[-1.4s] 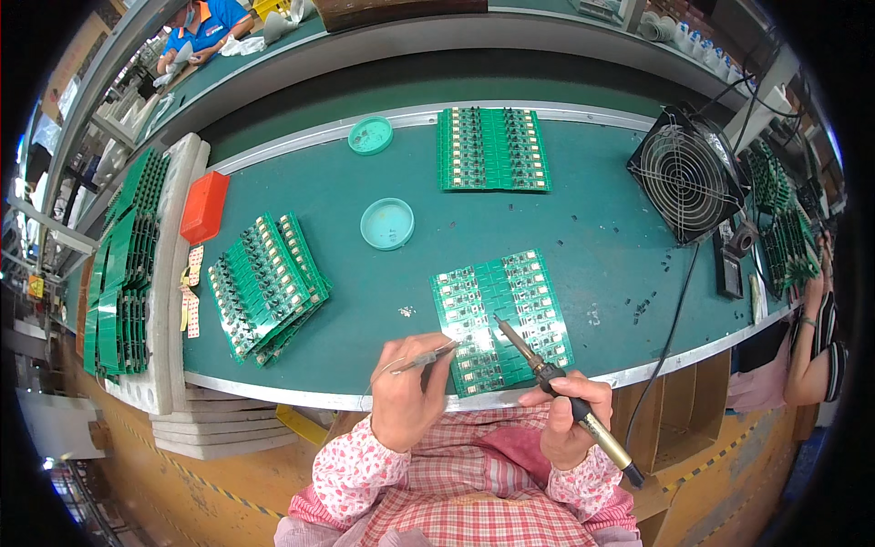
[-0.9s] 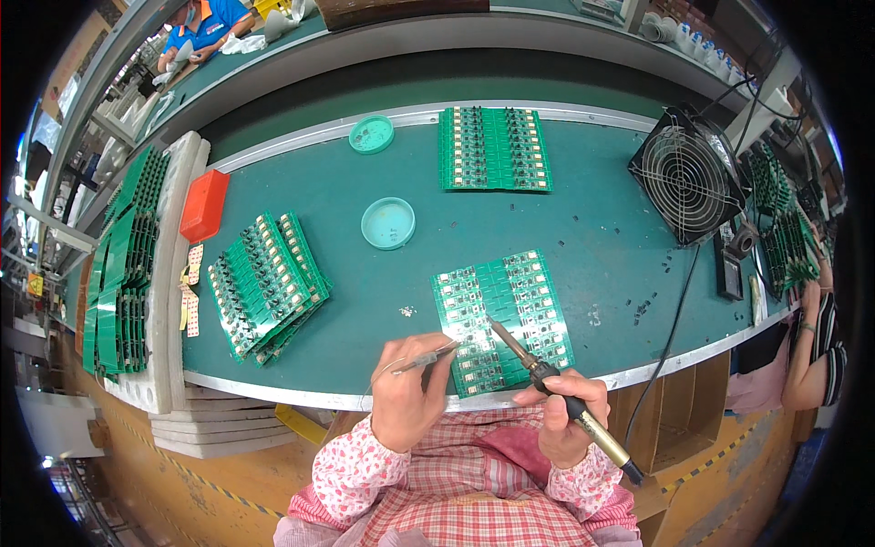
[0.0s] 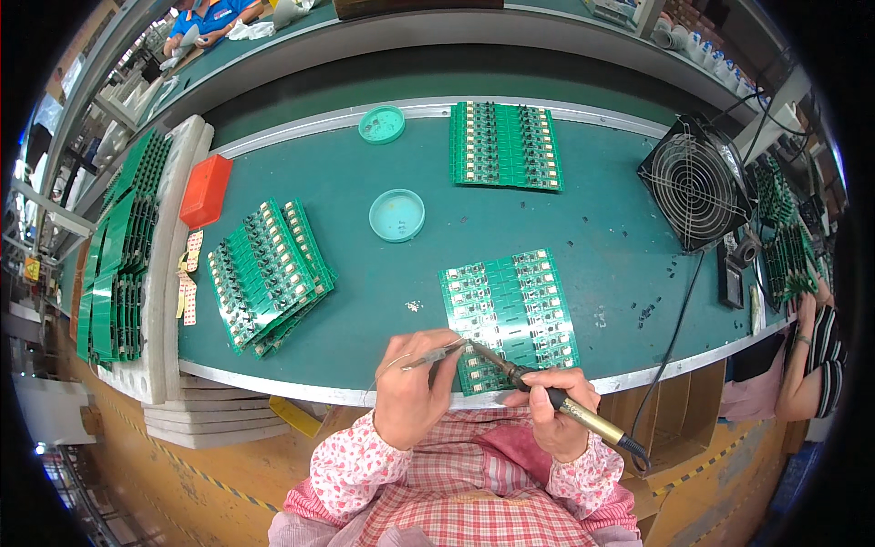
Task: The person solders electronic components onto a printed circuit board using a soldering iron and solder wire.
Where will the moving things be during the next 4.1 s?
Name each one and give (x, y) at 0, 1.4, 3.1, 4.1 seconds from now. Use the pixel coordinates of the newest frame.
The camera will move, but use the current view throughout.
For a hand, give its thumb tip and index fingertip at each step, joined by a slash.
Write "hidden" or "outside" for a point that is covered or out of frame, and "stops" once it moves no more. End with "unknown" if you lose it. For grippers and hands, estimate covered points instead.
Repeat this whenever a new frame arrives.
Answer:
soldering iron with black and gold handle: (556, 398) (543, 344) (557, 361) (567, 371)
metal tweezers: (433, 356) (365, 339) (374, 340) (391, 347)
thin solder wire: (416, 353) (389, 316) (400, 318) (424, 325)
left hand: (453, 354)/(453, 340) (391, 339)/(386, 325) (401, 339)/(395, 328) (419, 346)/(417, 336)
right hand: (524, 387)/(530, 376) (517, 359)/(531, 321) (532, 358)/(552, 332) (543, 360)/(557, 346)

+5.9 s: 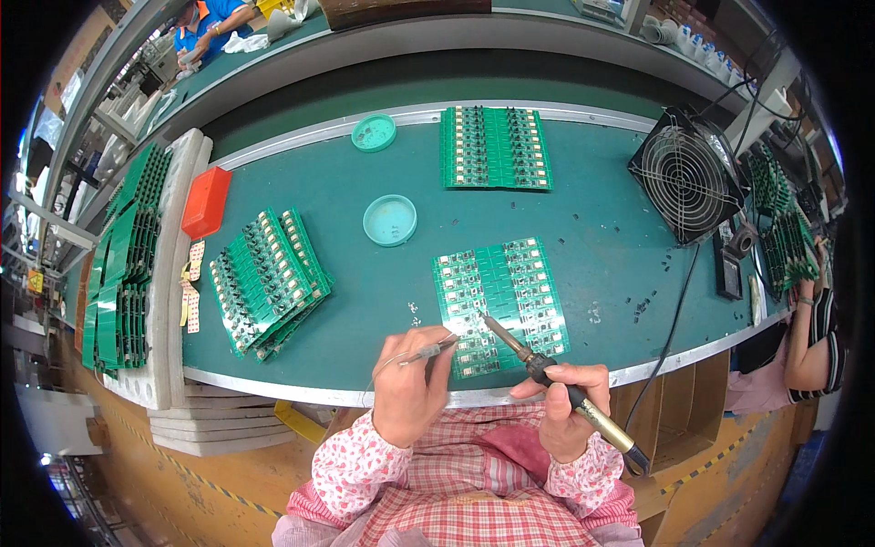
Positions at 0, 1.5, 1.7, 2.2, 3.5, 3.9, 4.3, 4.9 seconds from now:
metal tweezers: (427, 353) (430, 353) (431, 353) (375, 343) stops
thin solder wire: (414, 350) (414, 351) (414, 350) (398, 324) stops
left hand: (446, 350)/(446, 338) (447, 350)/(448, 337) (448, 350)/(449, 337) (403, 343)/(398, 330) stops
right hand: (542, 386)/(553, 371) (545, 384)/(548, 377) (551, 382)/(552, 374) (561, 380)/(562, 371) stops

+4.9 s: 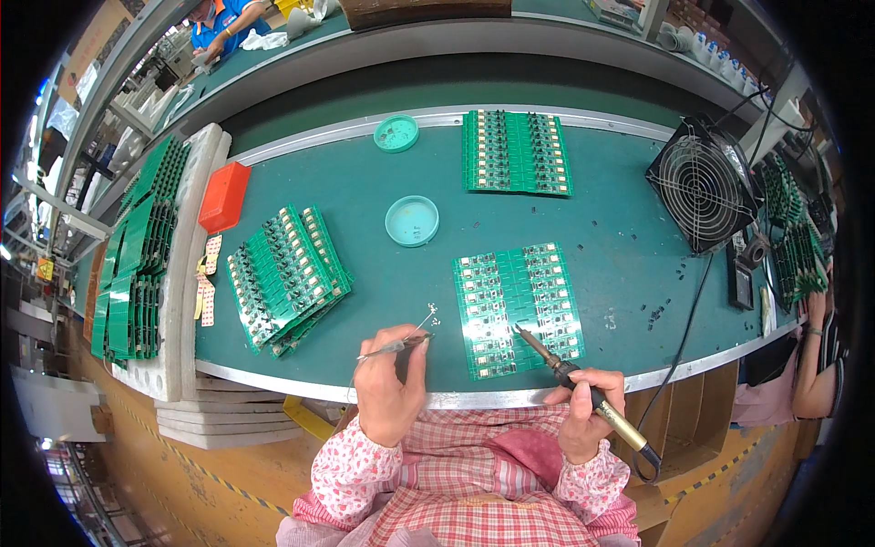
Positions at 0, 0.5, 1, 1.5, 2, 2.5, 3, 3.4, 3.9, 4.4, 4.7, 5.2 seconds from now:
soldering iron with black and gold handle: (587, 390) (586, 390) (589, 392) (589, 396) (589, 395) (583, 407) (578, 405) (573, 408) (559, 416) (551, 422) (551, 422) (570, 427)
metal tweezers: (395, 347) (394, 346) (397, 349) (437, 363) (440, 365) (442, 365) stops
thin solder wire: (417, 328) (416, 327) (421, 330) (429, 360) stops
left hand: (418, 346)/(416, 336) (416, 346)/(414, 336) (422, 347)/(421, 339) (461, 364)/(461, 351) (463, 362)/(464, 349) unknown
right hand: (576, 386)/(578, 378) (578, 385)/(578, 376) (578, 386)/(579, 377) (576, 385)/(574, 377) (572, 387)/(572, 376) (565, 405)/(569, 391) (559, 404)/(563, 392) (552, 398)/(554, 392) (528, 403)/(538, 396) (526, 410)/(533, 401) (521, 412)/(530, 402) (537, 411)/(546, 401)

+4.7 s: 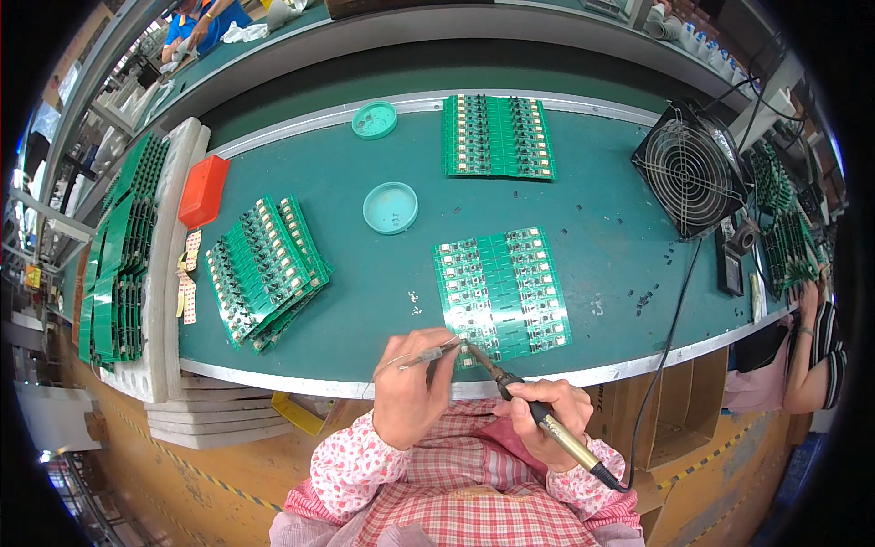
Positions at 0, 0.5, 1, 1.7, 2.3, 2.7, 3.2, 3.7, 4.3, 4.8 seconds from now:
soldering iron with black and gold handle: (539, 412) (558, 416) (580, 391) (581, 364) (581, 365) (581, 364) (584, 395) (581, 400) (565, 418) (560, 417)
metal tweezers: (429, 356) (431, 356) (403, 352) (373, 326) (374, 330) (379, 328) (417, 368) (425, 365) stops
thin solder wire: (414, 353) (415, 353) (424, 339) (392, 310) (392, 315) (395, 315) (432, 360) (428, 359) (421, 363) (419, 363)
left hand: (449, 353)/(450, 338) (449, 354)/(451, 339) (433, 353)/(432, 339) (398, 327)/(393, 314) (397, 329)/(395, 319) (400, 329)/(398, 319) (443, 367)/(443, 354) (447, 365)/(449, 351) stops
right hand: (507, 402)/(516, 391) (524, 401)/(533, 390) (558, 377)/(565, 367) (565, 352)/(567, 341) (566, 352)/(568, 340) (567, 351)/(569, 340) (572, 387)/(573, 374) (569, 392)/(571, 379) (545, 411)/(552, 398) (539, 416)/(546, 402)

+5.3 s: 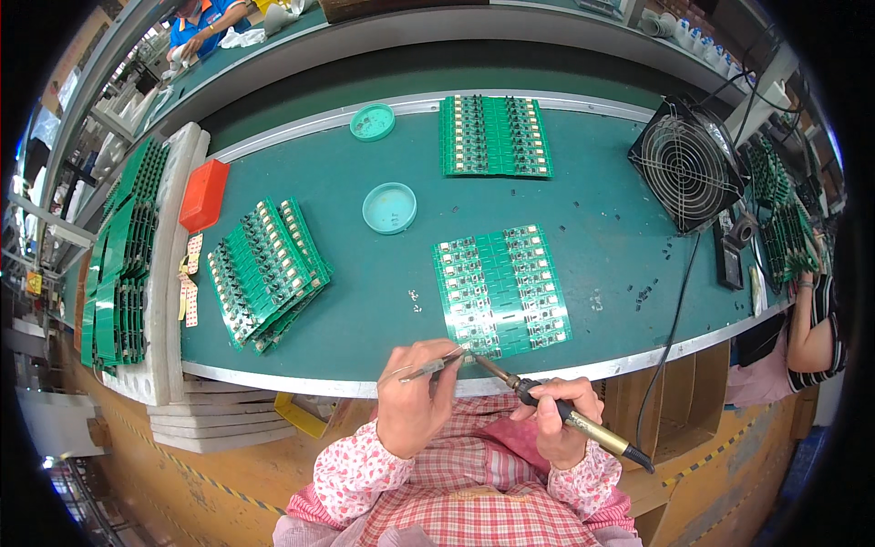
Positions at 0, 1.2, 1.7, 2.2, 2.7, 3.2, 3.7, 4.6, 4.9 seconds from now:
soldering iron with black and gold handle: (558, 408) (570, 399) (568, 382) (569, 381) (569, 382) (578, 398) (576, 405) (560, 432) (557, 431)
metal tweezers: (432, 366) (435, 366) (364, 328) (374, 318) (378, 319) (401, 363) (430, 376) stops
thin solder wire: (420, 362) (420, 363) (384, 311) (390, 303) (392, 306) (427, 350) (421, 373) (413, 377) (410, 378)
left hand: (450, 364)/(452, 348) (452, 365)/(455, 350) (397, 331)/(392, 318) (402, 318)/(395, 309) (401, 319)/(397, 312) (428, 359)/(427, 347) (451, 376)/(453, 361) unknown
right hand: (534, 398)/(538, 390) (545, 391)/(551, 380) (547, 373)/(551, 360) (550, 373)/(552, 362) (548, 373)/(552, 361) (558, 391)/(562, 380) (555, 401)/(561, 388) (538, 434)/(542, 418) (535, 435)/(539, 420)

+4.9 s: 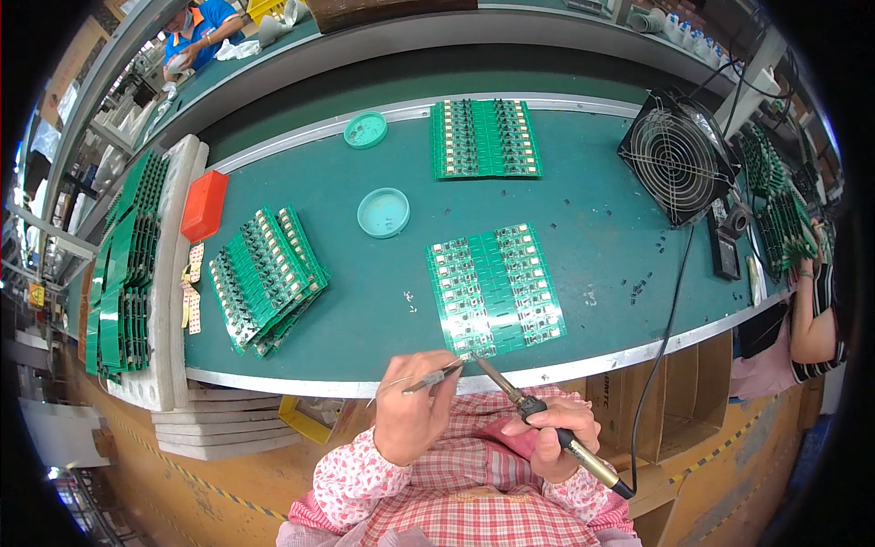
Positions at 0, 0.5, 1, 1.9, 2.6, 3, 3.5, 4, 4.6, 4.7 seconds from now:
soldering iron with black and gold handle: (554, 425) (551, 426) (541, 424) (564, 431) (534, 428) (586, 400) (569, 349) (605, 368) (620, 368) (611, 360)
metal tweezers: (432, 377) (431, 378) (430, 379) (432, 378) (433, 377) (430, 377) (411, 372) (415, 376) (410, 344) (407, 339)
green circuit board panel: (495, 291) (495, 291) (495, 291) (495, 291) (495, 291) (495, 291) (491, 294) (503, 297) (497, 303) (481, 305)
left hand: (450, 375)/(454, 360) (450, 375)/(453, 359) (450, 375)/(452, 360) (449, 375)/(454, 360) (449, 375)/(454, 360) (449, 374)/(452, 361) (443, 378)/(438, 360) (445, 388)/(439, 370) (447, 373)/(445, 351) (440, 363)/(436, 342)
right hand: (531, 430)/(535, 415) (528, 430)/(533, 415) (517, 420)/(520, 411) (543, 429)/(546, 414) (511, 427)/(516, 415) (565, 387)/(570, 373) (552, 348)/(562, 321) (570, 361)/(603, 339) (589, 359)/(627, 331) (575, 355)/(612, 318)

